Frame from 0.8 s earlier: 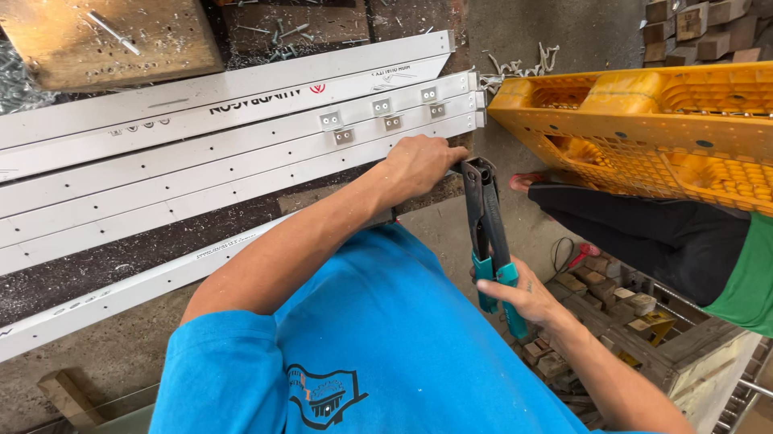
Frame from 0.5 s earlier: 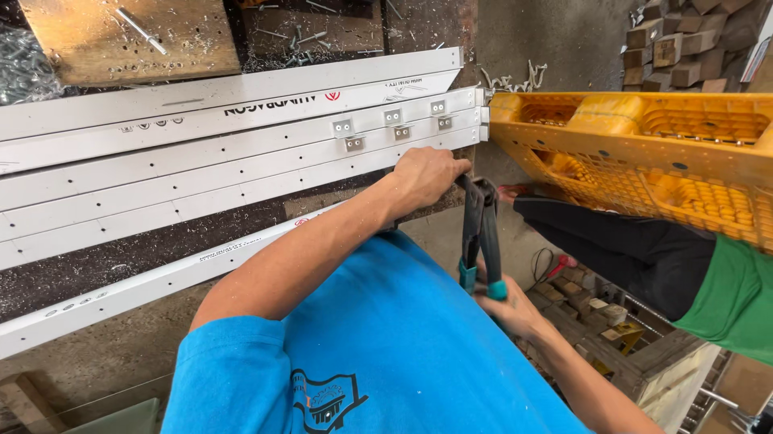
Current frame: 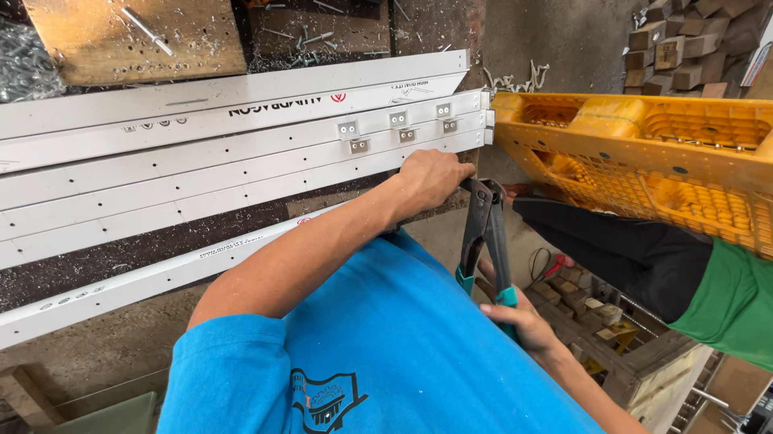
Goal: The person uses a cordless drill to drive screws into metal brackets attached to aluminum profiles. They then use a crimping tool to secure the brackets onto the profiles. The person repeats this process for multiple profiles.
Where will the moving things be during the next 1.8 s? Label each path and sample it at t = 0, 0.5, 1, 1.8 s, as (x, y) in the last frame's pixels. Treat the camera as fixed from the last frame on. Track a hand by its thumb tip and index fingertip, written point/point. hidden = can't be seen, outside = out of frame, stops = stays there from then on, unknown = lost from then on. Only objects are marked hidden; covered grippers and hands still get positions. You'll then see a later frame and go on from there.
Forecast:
black crimping tool with teal handles: (486, 245) (478, 241) (503, 256) (484, 236)
right hand: (488, 304)/(484, 269) (457, 293)/(459, 274) (512, 308)/(522, 251) (474, 298)/(471, 280)

